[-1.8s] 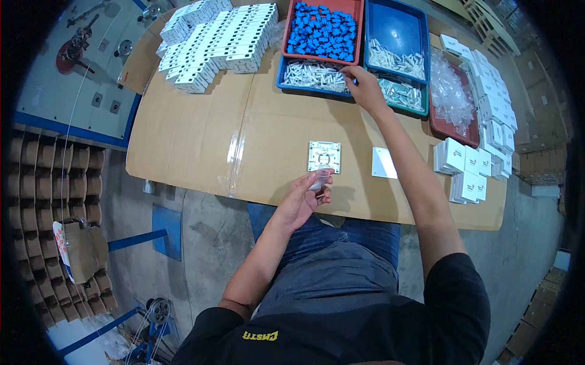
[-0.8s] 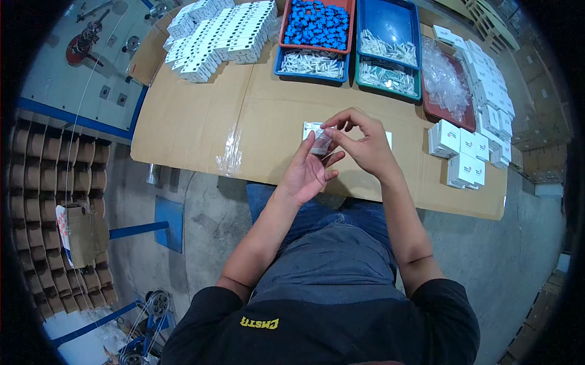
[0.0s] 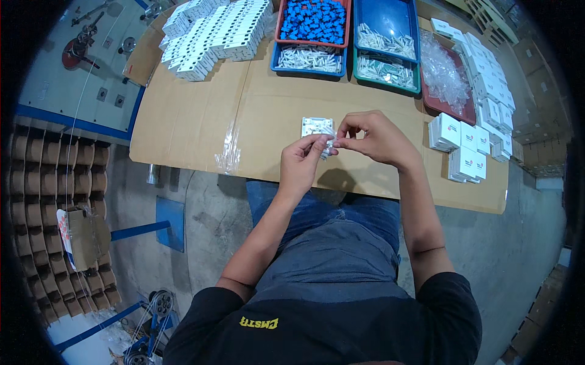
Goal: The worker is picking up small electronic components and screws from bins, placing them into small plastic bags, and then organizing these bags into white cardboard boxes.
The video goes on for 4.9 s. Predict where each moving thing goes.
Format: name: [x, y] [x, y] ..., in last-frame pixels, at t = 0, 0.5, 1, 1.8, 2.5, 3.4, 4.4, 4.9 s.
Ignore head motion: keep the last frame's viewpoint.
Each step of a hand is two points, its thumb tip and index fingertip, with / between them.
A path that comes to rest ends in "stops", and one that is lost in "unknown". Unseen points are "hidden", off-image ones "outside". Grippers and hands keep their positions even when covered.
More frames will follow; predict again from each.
small clear plastic bag: [330, 146] [324, 134] [325, 137] [326, 138] [326, 138] [328, 140] [327, 144] [329, 145]
left hand: [324, 139]/[329, 134] [312, 133]/[317, 130] [313, 135]/[318, 130] [314, 135]/[318, 131] [318, 139]/[321, 133] stops
right hand: [339, 142]/[345, 137] [338, 133]/[336, 122] [337, 135]/[336, 131] [336, 138]/[335, 133] [336, 139]/[335, 134] [337, 140]/[336, 136] stops

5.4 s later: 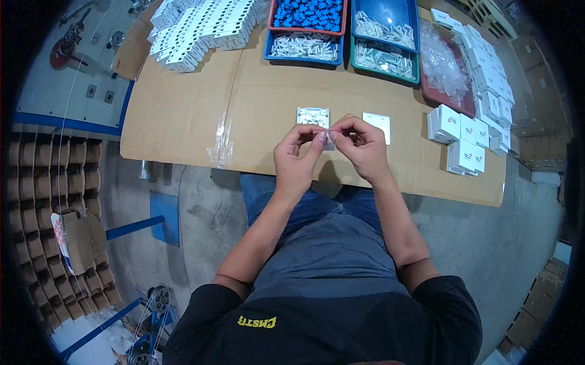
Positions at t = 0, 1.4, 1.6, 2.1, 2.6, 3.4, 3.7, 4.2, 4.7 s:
small clear plastic bag: [328, 140] [320, 158] [318, 137] [314, 125] [309, 128] [307, 132] [308, 132] [310, 132] [314, 134]
left hand: [322, 135]/[322, 130] [312, 157]/[317, 151] [311, 142]/[313, 133] [306, 127]/[306, 121] [302, 128]/[302, 123] [303, 146]/[299, 134] [307, 147]/[301, 135] [311, 148]/[302, 127] [313, 154]/[298, 116]
right hand: [331, 135]/[331, 132] [331, 163]/[330, 160] [326, 139]/[327, 136] [322, 124]/[322, 121] [320, 133]/[321, 131] [319, 137]/[318, 133] [321, 137]/[322, 135] [323, 141]/[323, 132] [333, 147]/[334, 134]

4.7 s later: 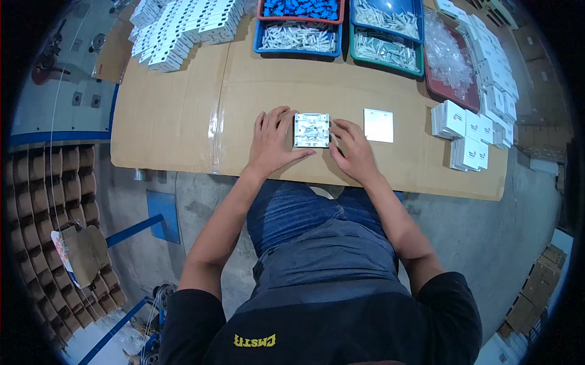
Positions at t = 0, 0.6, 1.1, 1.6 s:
right hand: [334, 145]/[334, 131] [332, 131]/[332, 123] [321, 40]/[319, 30] outside

